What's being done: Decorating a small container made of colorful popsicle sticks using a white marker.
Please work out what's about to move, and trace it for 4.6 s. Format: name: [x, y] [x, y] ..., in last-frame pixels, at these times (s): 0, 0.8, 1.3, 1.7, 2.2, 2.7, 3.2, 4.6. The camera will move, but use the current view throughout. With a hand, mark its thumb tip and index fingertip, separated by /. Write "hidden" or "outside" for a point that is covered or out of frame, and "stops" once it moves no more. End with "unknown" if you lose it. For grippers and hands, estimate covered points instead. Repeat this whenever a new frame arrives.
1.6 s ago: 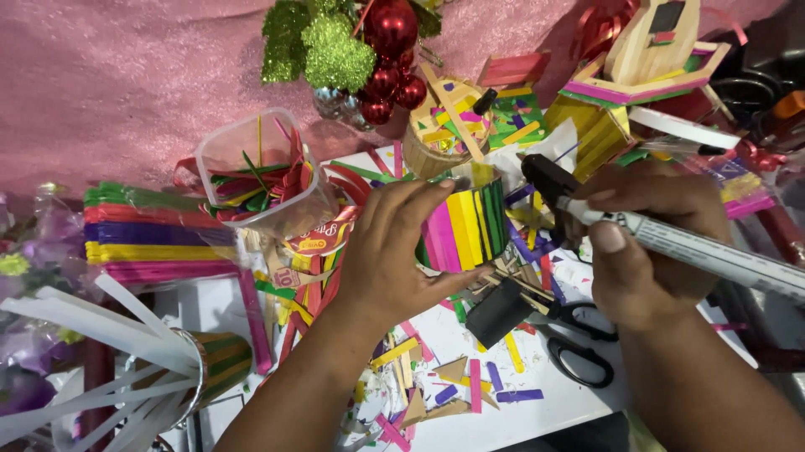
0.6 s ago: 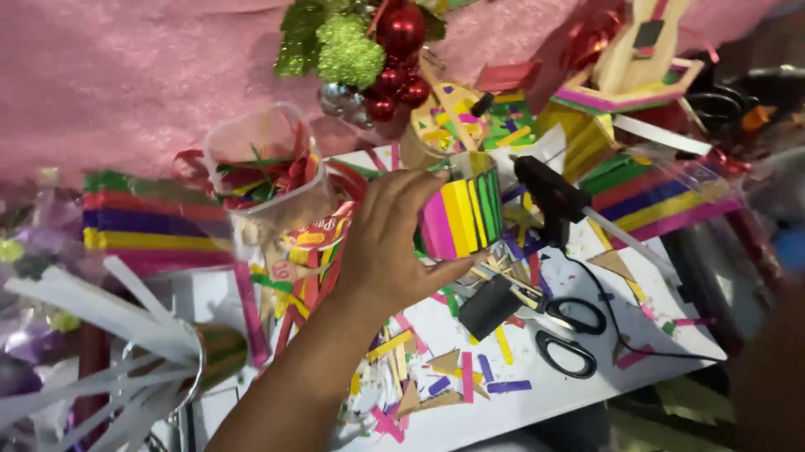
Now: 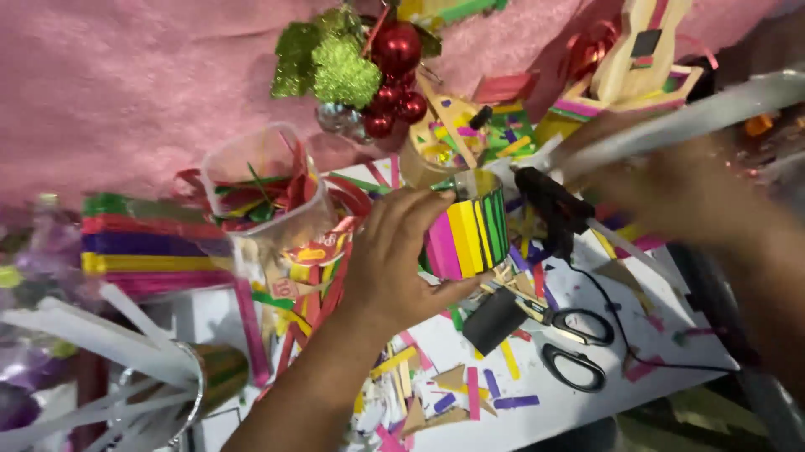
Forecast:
colorful popsicle stick container: [464, 232] [470, 243] [467, 248] [466, 247] [467, 249] stops
white marker with black tip: [692, 122] [711, 251] [644, 257] [620, 263] [613, 265] [610, 266] [610, 266] [616, 259]
left hand: [479, 278]/[444, 193] [498, 289]/[465, 205] [498, 293]/[460, 203] [495, 294]/[466, 204] [493, 295]/[465, 207] [497, 295]/[468, 208] [496, 295]/[468, 208] [504, 301]/[474, 211]
right hand: [627, 226]/[599, 194] [655, 266]/[626, 280] [539, 256]/[536, 233] [524, 288]/[518, 264] [518, 286]/[514, 270] [518, 289]/[513, 270] [520, 286]/[528, 273] [522, 275]/[516, 258]

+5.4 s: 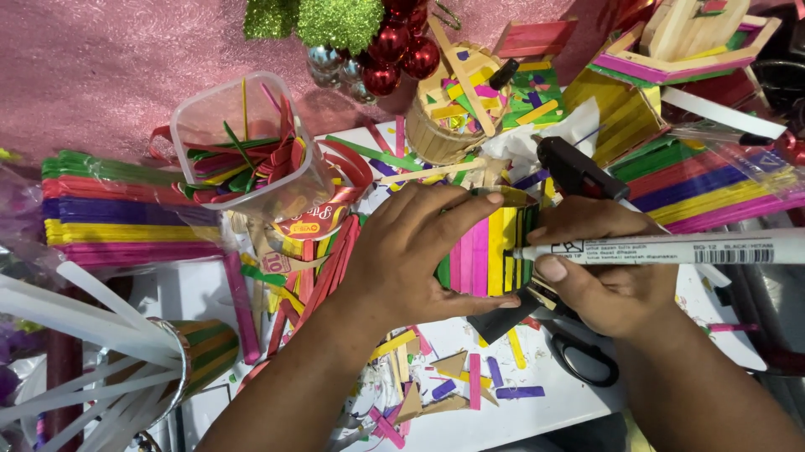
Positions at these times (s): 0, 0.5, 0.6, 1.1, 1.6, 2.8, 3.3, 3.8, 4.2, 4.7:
white marker with black tip: [660, 250] [663, 241] [663, 240] [665, 234] [667, 231] [684, 237] [683, 239] [684, 240] [678, 241] [675, 244]
left hand: [519, 302]/[493, 198] [521, 306]/[497, 199] [521, 306]/[497, 199] [523, 307]/[502, 203] stops
right hand: [544, 260]/[545, 235] [550, 248]/[549, 225] [550, 247]/[547, 224] [556, 240]/[552, 214] [564, 231]/[561, 208] [578, 226]/[581, 213] [574, 228]/[579, 214] [573, 236]/[572, 221] [566, 239]/[565, 229] [557, 257]/[563, 242]

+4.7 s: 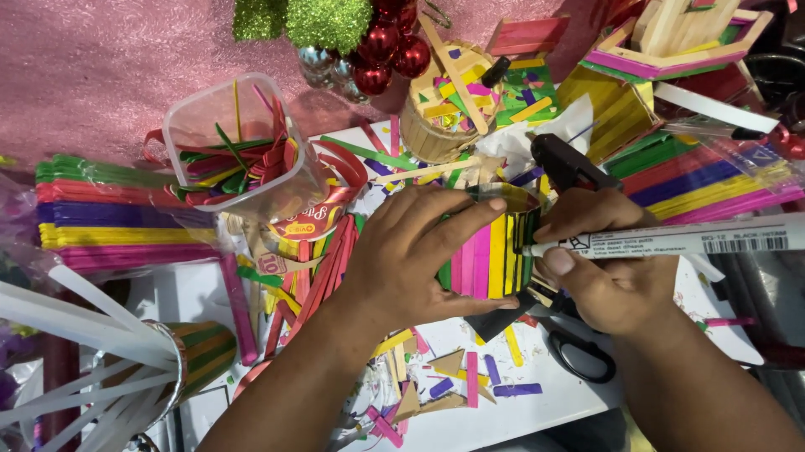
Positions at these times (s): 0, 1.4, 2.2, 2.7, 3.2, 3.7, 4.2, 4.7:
white marker with black tip: [667, 240] [660, 261] [663, 241] [670, 238] [672, 235] [672, 233] [687, 227] [677, 236]
right hand: [550, 254]/[556, 239] [534, 281]/[531, 267] [544, 248]/[554, 235] [555, 232]/[558, 218] [563, 224]/[568, 213] [562, 223]/[567, 212] [582, 218]/[582, 207] [569, 226]/[572, 211]

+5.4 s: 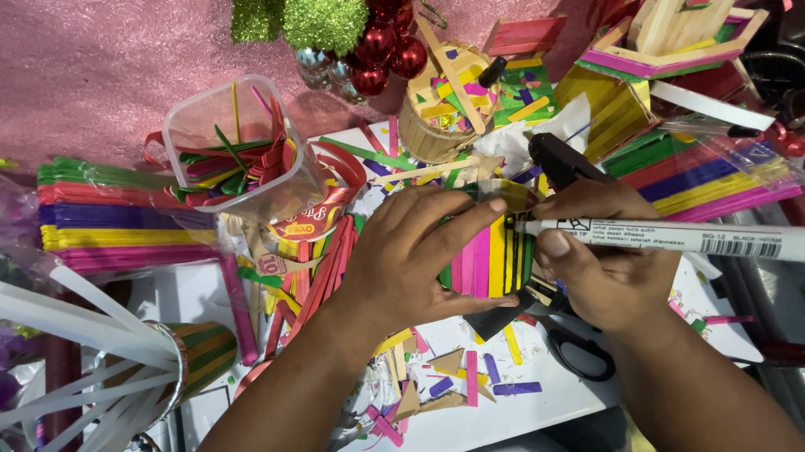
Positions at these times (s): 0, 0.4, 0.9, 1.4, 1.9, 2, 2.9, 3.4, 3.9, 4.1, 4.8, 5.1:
white marker with black tip: [663, 236] [661, 238] [659, 239] [659, 241] [654, 250] [654, 251] [650, 267] [650, 260] [652, 247] [654, 244] [660, 233] [662, 229]
left hand: [521, 303]/[498, 204] [521, 304]/[498, 203] [519, 305]/[496, 202] [521, 305]/[496, 203] [517, 303]/[492, 198] [517, 303]/[491, 198] [506, 298]/[485, 194] [509, 297]/[485, 193] [514, 300]/[486, 194] [516, 301]/[489, 194] [521, 306]/[495, 201] [520, 307]/[497, 202]
right hand: [550, 233]/[553, 214] [549, 235]/[551, 216] [543, 244]/[546, 228] [545, 244]/[548, 227] [535, 261]/[533, 245] [534, 263]/[532, 249] [530, 284]/[527, 269] [531, 272]/[526, 256] [537, 257]/[535, 235] [541, 248]/[541, 227] [551, 227]/[553, 207] [556, 223]/[556, 205]

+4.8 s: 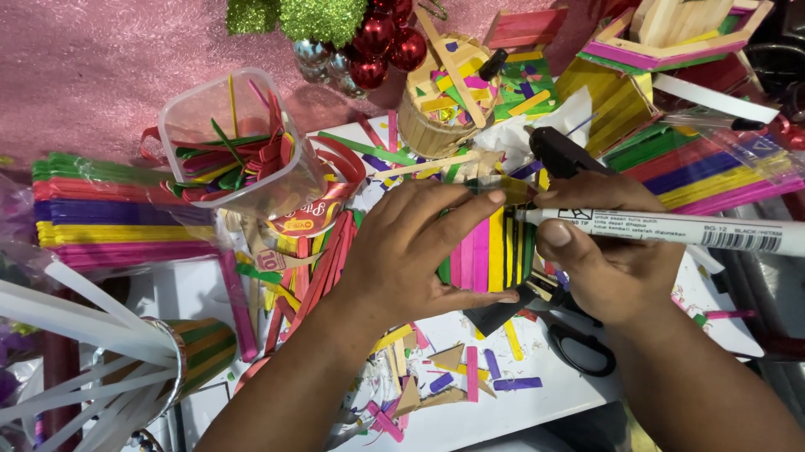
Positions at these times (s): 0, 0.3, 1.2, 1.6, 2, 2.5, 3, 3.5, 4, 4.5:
colorful popsicle stick container: [487, 240] [487, 239] [487, 227] [497, 233] [484, 221] [473, 219] stops
white marker with black tip: [663, 227] [665, 223] [639, 239] [640, 232] [688, 267] [671, 260] [666, 251] [667, 245] stops
left hand: [522, 301]/[496, 195] [521, 302]/[498, 196] [498, 292]/[452, 170] [509, 303]/[468, 179] [507, 275]/[468, 181] [498, 265]/[456, 169] stops
right hand: [552, 221]/[554, 202] [557, 217]/[557, 199] [572, 202]/[594, 164] [575, 192]/[592, 157] [608, 234]/[612, 191] [557, 276]/[552, 248] [543, 266]/[541, 245] [544, 259]/[546, 241] [545, 254]/[548, 239] [551, 254]/[566, 254]

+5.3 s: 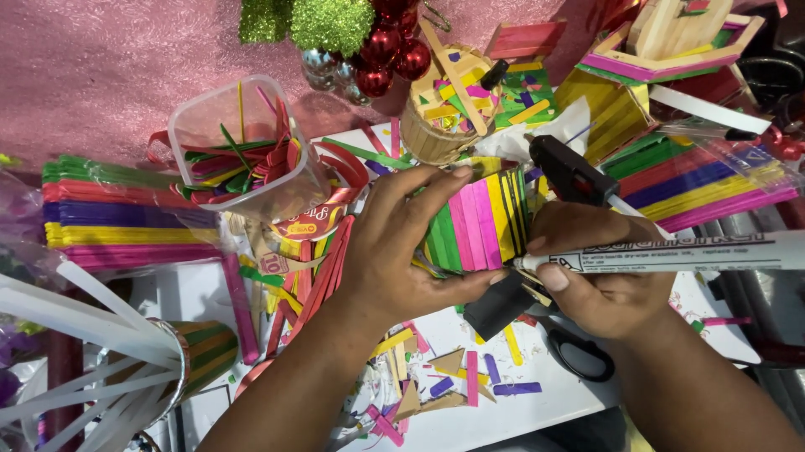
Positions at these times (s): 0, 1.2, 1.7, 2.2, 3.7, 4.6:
colorful popsicle stick container: [473, 220] [477, 225] [480, 227] [482, 228] [485, 232] [486, 236]
white marker with black tip: [664, 255] [659, 242] [661, 240] [661, 237] [665, 235] [666, 229]
left hand: [503, 266]/[462, 173] [508, 271]/[470, 180] [511, 274]/[474, 182] [513, 279]/[474, 186] [515, 284]/[481, 191] [518, 288]/[486, 197]
right hand: [544, 263]/[545, 250] [540, 257]/[543, 236] [538, 257]/[543, 243] [541, 256]/[546, 242] [549, 251]/[550, 233] [557, 242]/[555, 226]

